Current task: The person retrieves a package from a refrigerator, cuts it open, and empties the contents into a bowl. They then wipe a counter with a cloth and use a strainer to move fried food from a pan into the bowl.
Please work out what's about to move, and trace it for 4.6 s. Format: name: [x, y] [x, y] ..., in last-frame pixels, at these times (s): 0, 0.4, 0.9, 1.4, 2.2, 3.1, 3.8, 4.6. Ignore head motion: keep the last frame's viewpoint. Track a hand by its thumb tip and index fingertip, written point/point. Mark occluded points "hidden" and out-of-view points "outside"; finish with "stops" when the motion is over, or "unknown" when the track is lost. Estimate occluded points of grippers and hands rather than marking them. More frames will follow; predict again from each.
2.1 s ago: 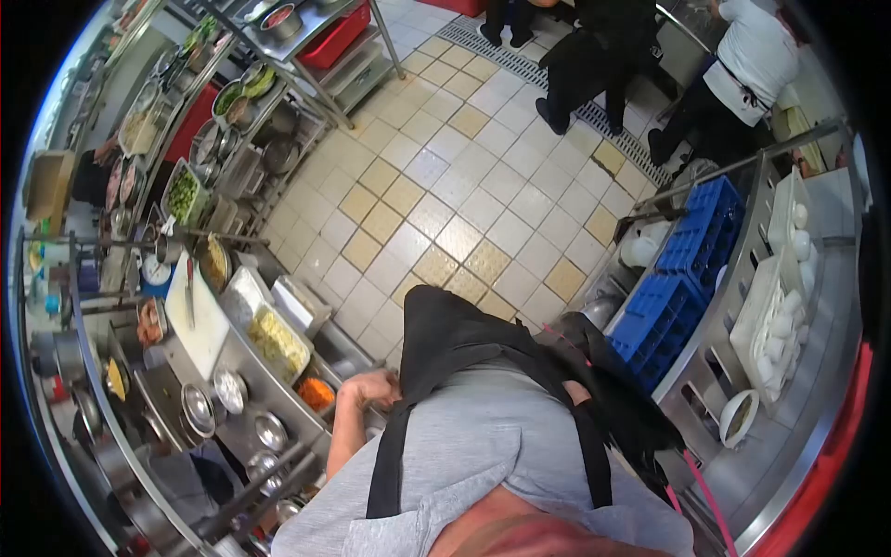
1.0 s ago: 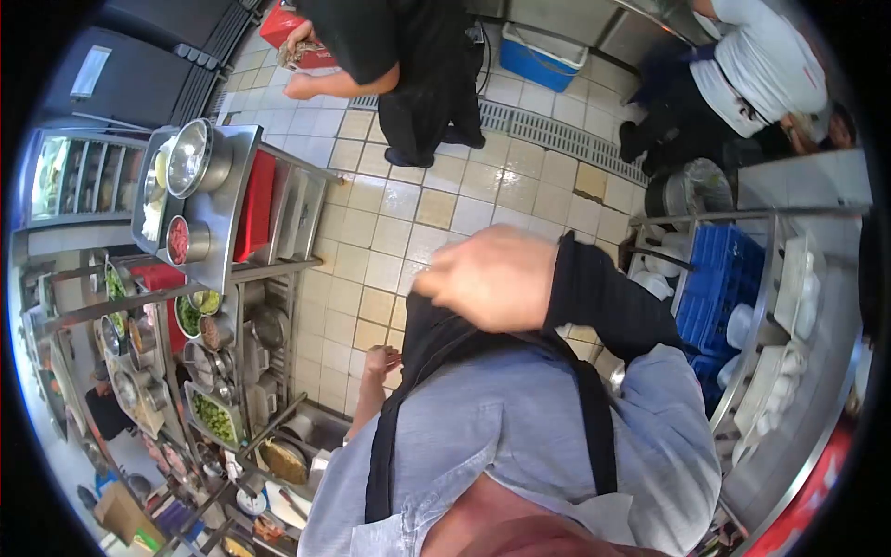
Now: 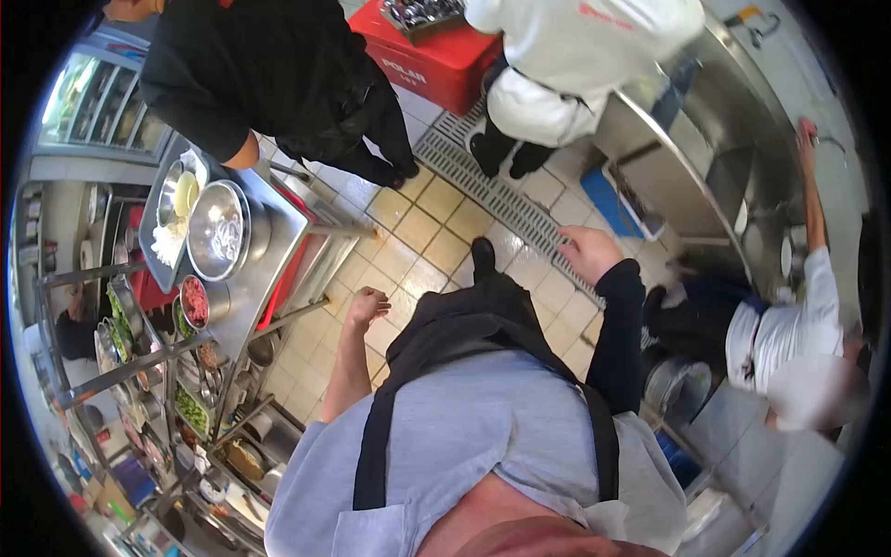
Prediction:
left hand: [382, 295]/[383, 297] [347, 186]/[351, 189] [286, 43]/[287, 48] outside unknown
right hand: [562, 251]/[561, 236] [434, 124]/[431, 118] [363, 22]/[366, 21] outside outside outside unknown

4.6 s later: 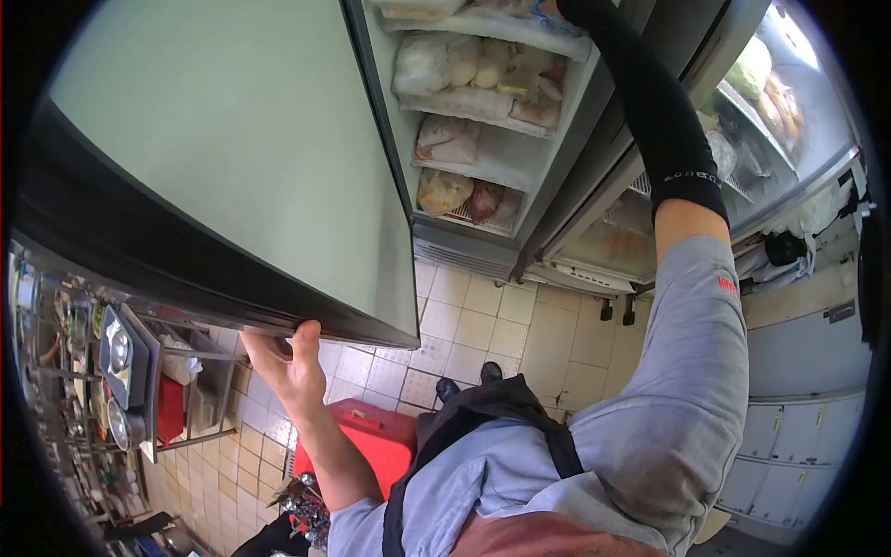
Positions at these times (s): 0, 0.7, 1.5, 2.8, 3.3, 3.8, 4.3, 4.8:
stainless steel refrigerator door: [237, 174] [245, 163] [471, 154] [273, 187] [254, 193] [279, 247] [327, 290] [312, 255]
clear plastic bag with blue print: [540, 11] [572, 24] [582, 301] [553, 265] [526, 256] [440, 309] [357, 373] [315, 360]
butter in blue and yellow wrapper: hidden [573, 47] [579, 324] [556, 288] [522, 281] [454, 336] [402, 373] [409, 372]
left hand: [309, 320]/[271, 299] [345, 311]/[296, 286] [580, 286]/[568, 232] [206, 334]/[207, 298] [274, 332]/[271, 317] [338, 354]/[323, 337] [351, 377]/[358, 369] [306, 355]/[303, 342]
right hand: outside [587, 46]/[579, 34] [585, 327]/[581, 315] [561, 288]/[559, 276] [540, 277]/[528, 265] [458, 332]/[453, 315] [414, 381]/[398, 363] [416, 379]/[406, 363]

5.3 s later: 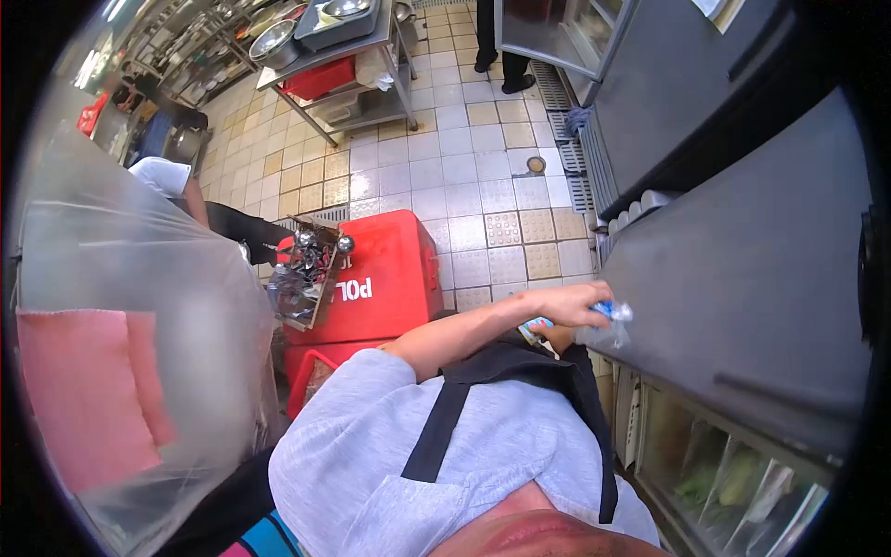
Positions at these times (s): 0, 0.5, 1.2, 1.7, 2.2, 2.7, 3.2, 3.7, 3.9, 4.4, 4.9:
stainless steel refrigerator door: [738, 278] [755, 255] stops
clear plastic bag with blue print: [613, 320] [526, 241] [390, 119] [301, 80] [215, 94] [202, 83] [201, 63] [245, 0] hidden hidden hidden
butter in blue and yellow wrapper: [536, 330] [565, 233] [396, 92] [293, 72] [217, 86] [205, 76] [205, 57] outside outside stops
left hand: [602, 323]/[613, 305] [521, 235]/[525, 213] [388, 114]/[383, 103] [290, 76]/[296, 78] [212, 89]/[215, 91] [201, 77]/[203, 80] [203, 57]/[203, 60] outside outside stops
right hand: [533, 325]/[540, 309] [566, 233]/[566, 230] [395, 87]/[399, 88] [294, 70]/[296, 70] [225, 87]/[230, 86] [223, 61]/[225, 62] [225, 32]/[227, 32] outside outside outside outside

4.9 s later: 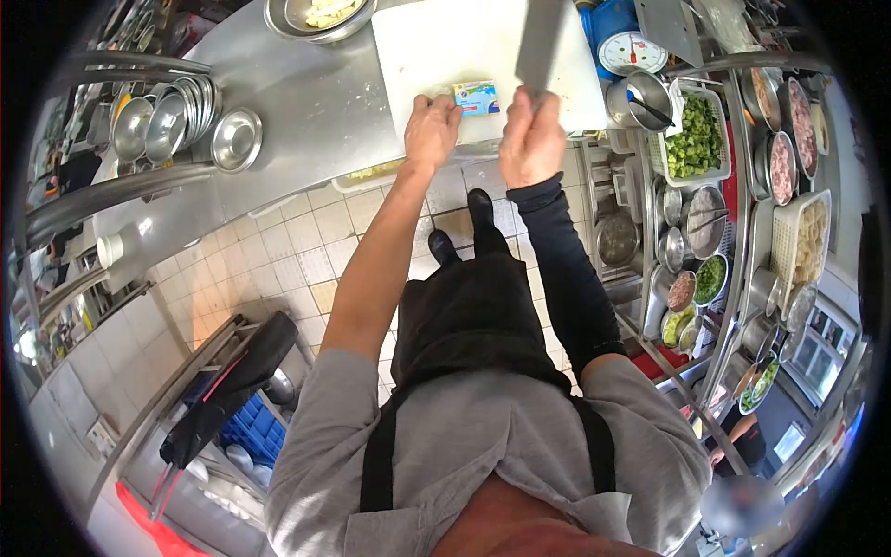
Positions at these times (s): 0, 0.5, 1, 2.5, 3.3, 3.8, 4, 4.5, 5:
clear plastic bag with blue print: hidden hidden hidden [621, 361] [482, 488] [469, 511] [481, 518] [532, 518] [591, 511]
butter in blue and yellow wrapper: [475, 99] [472, 96] [476, 96] [613, 374] [464, 491] [427, 529] [466, 515] [519, 530] hidden
cut piece of wrapped butter: hidden hidden hidden hidden [478, 488] [464, 511] [477, 519] [506, 532] [586, 509]
cleaver with red handle: [539, 45] [475, 77] [536, 49] [682, 247] hidden hidden hidden hidden hidden
left hand: [460, 112]/[451, 108] [458, 109]/[450, 106] [460, 108]/[444, 95] [602, 377]/[628, 363] [472, 488]/[478, 488] [458, 512]/[465, 510] [472, 518]/[482, 519] [535, 520]/[539, 518] [593, 515]/[595, 510]
right hand: [514, 101]/[521, 103] [481, 127]/[490, 129] [535, 93]/[546, 95] [612, 379]/[621, 364] [467, 489]/[468, 491] [431, 530]/[431, 529] [469, 516]/[471, 511] [515, 532]/[516, 528] [583, 511]/[582, 507]

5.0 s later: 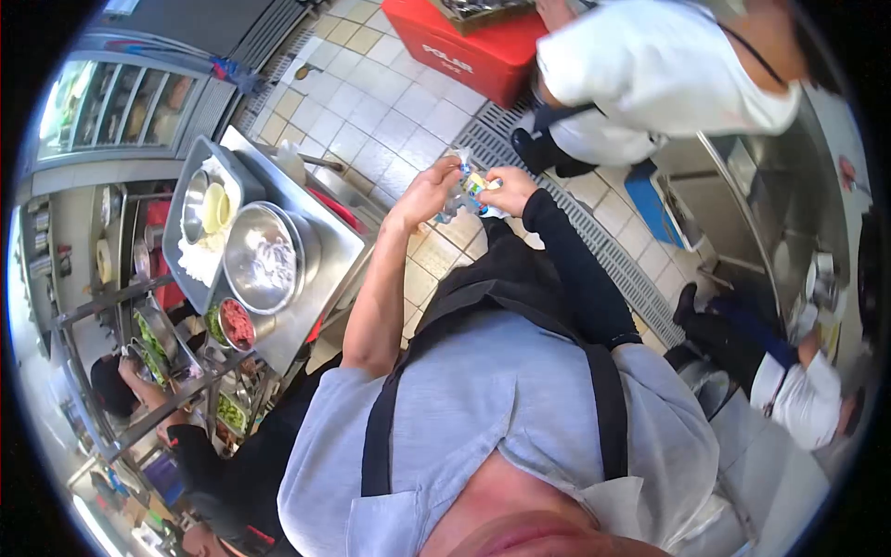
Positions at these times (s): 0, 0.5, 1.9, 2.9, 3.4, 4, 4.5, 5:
clear plastic bag with blue print: [458, 195] [351, 58] outside hidden hidden hidden hidden hidden
cut piece of wrapped butter: [476, 185] [362, 56] outside hidden hidden hidden hidden hidden
left hand: [461, 175]/[456, 162] [341, 54]/[349, 45] outside unknown
right hand: [481, 199]/[485, 188] [360, 61]/[366, 57] outside unknown

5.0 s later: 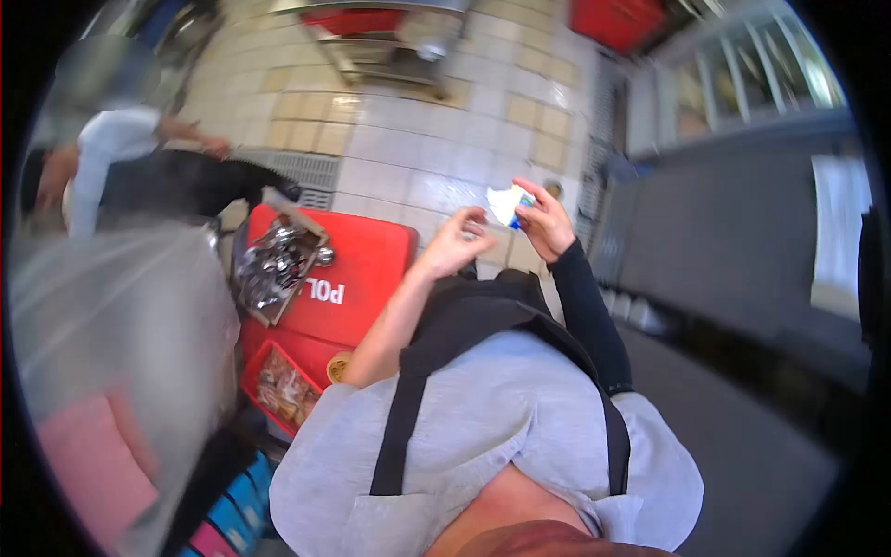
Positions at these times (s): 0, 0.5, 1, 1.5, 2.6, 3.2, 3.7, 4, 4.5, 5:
butter in blue and yellow wrapper: [508, 205] [364, 80] [246, 56] [179, 29] [160, 34] [181, 4] outside outside outside hidden
left hand: [492, 240]/[484, 215] [368, 81]/[362, 81] [246, 53]/[245, 55] [177, 29]/[178, 32] [161, 32]/[160, 34] [182, 3]/[181, 5] outside outside outside unknown
right hand: [519, 211]/[515, 185] [369, 82]/[368, 75] [249, 45]/[253, 45] outside outside outside outside outside outside outside

